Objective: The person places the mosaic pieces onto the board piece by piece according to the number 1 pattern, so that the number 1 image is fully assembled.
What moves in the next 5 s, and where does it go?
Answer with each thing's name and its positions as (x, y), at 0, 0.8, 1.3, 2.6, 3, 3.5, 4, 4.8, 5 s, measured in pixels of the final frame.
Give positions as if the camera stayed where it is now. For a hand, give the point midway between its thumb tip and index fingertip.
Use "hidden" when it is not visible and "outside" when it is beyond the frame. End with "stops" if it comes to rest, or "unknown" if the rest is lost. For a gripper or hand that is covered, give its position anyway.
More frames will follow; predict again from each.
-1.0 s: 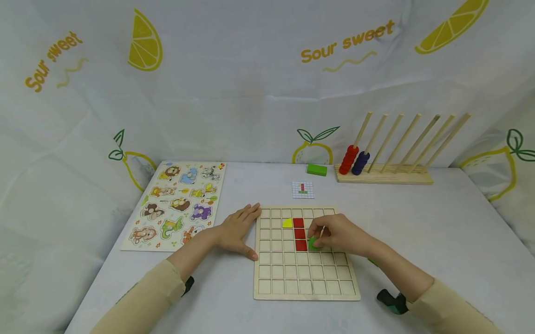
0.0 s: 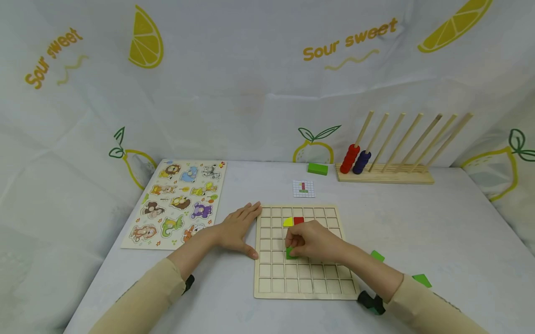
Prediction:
right hand: (295, 255) (294, 259) (293, 259) (331, 229) (348, 227) (366, 238) (382, 255) (385, 262) (385, 261)

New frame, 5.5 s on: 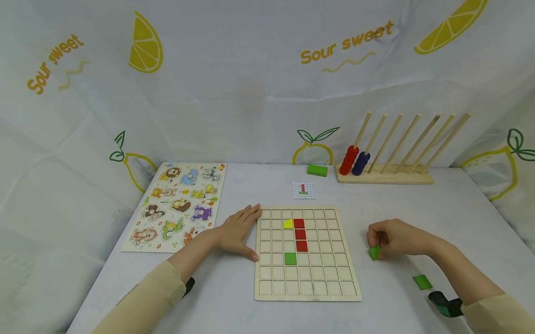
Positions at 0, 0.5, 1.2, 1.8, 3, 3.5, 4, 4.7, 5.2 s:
green square mosaic tile: (374, 252) (360, 243) (333, 242) (312, 246) (303, 259) stops
right hand: (383, 256) (369, 243) (337, 244) (318, 246) (310, 259) (309, 259) (309, 258) (325, 239) (345, 226)

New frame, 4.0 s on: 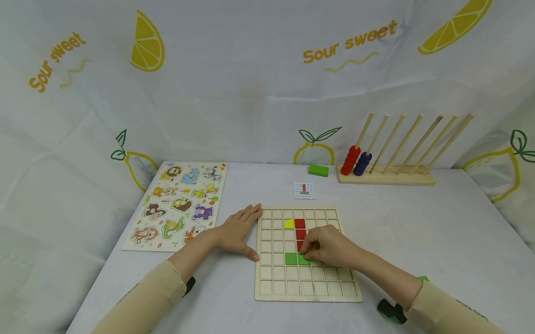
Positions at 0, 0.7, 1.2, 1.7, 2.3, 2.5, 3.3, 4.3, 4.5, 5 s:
right hand: (310, 259) (326, 240) (347, 227) (376, 232) (415, 262) (423, 274) (432, 286) (430, 282) (431, 284) (429, 276)

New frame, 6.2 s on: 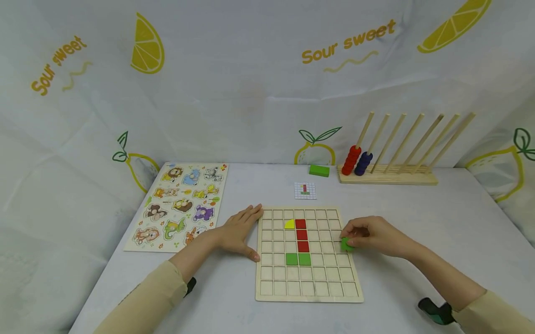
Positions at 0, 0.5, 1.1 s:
green square mosaic tile: (347, 244) (319, 252) (317, 259)
right hand: (351, 243) (325, 252) (322, 257)

